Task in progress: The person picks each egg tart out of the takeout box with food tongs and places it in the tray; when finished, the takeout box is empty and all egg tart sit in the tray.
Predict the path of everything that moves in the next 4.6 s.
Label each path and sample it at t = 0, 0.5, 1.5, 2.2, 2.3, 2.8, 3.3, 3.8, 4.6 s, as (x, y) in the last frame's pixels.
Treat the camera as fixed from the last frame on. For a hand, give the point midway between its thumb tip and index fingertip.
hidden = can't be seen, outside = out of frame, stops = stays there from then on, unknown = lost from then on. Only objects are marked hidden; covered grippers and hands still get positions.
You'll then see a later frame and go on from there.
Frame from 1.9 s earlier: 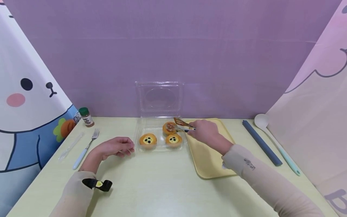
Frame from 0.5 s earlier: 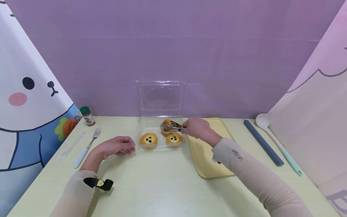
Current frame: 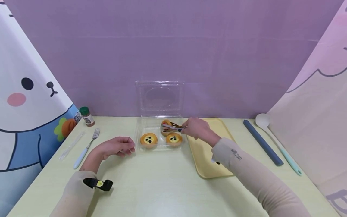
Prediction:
metal food tongs: (179, 128) (179, 128) (178, 125) (182, 122) (184, 121) (194, 119) (204, 119) (212, 120) (223, 126)
egg tart with red topping: (168, 128) (167, 128) (166, 122) (169, 118) (171, 117) (182, 113) (191, 114) (200, 114) (211, 120)
right hand: (180, 131) (180, 132) (182, 127) (187, 125) (189, 124) (200, 122) (210, 123) (219, 124) (230, 131)

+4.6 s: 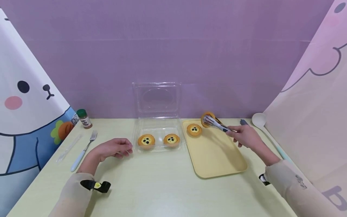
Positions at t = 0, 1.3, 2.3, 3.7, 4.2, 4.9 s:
metal food tongs: (220, 126) (221, 133) (221, 133) (224, 129) stops
egg tart with red topping: (208, 120) (210, 129) stops
right hand: (226, 130) (227, 137) (227, 137) (230, 134) stops

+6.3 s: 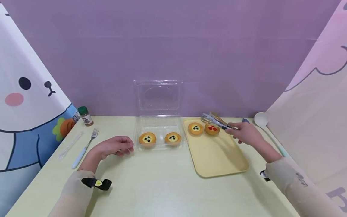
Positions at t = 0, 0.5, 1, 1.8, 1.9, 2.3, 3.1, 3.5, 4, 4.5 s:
metal food tongs: (219, 122) (197, 125) (178, 131) (166, 135) (166, 136) (163, 136) stops
right hand: (226, 127) (204, 129) (183, 134) (171, 137) (170, 137) (169, 138) (166, 139) stops

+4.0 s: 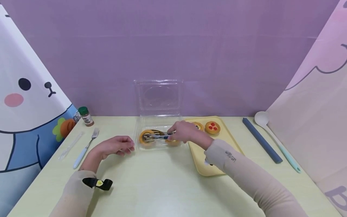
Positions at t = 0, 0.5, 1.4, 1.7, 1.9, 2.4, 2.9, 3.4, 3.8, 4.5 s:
metal food tongs: (163, 136) (162, 137) (171, 129) (176, 127) (180, 125) (192, 124) (201, 126) (211, 132) (216, 140) (216, 145)
egg tart with dark berries: (147, 137) (147, 139) (155, 128) (160, 125) (165, 122) (176, 120) (186, 121) (196, 126) (202, 135) (201, 142)
right hand: (166, 137) (165, 138) (177, 132) (182, 130) (188, 129) (200, 129) (210, 132) (220, 138) (225, 146) (224, 150)

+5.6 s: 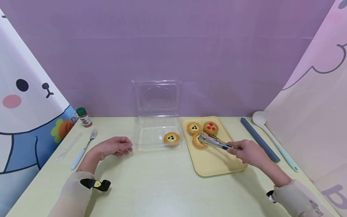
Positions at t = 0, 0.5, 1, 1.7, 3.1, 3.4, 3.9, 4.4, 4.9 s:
metal food tongs: (217, 142) (216, 144) (216, 143) (215, 143) (191, 129) (187, 132) (184, 133) stops
right hand: (226, 148) (225, 149) (225, 148) (224, 148) (197, 131) (192, 133) (189, 134) stops

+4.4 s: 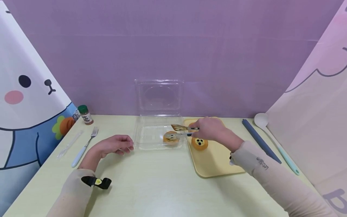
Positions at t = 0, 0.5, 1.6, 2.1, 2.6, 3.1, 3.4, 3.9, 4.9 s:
metal food tongs: (185, 132) (185, 132) (180, 136) (180, 132) (184, 128) (196, 125) (205, 125) (217, 128) (232, 139)
egg tart with dark berries: (171, 138) (171, 138) (166, 139) (165, 134) (168, 128) (180, 122) (189, 120) (202, 121) (217, 133)
right hand: (190, 132) (190, 133) (186, 138) (186, 135) (191, 131) (205, 130) (214, 130) (228, 133) (242, 145)

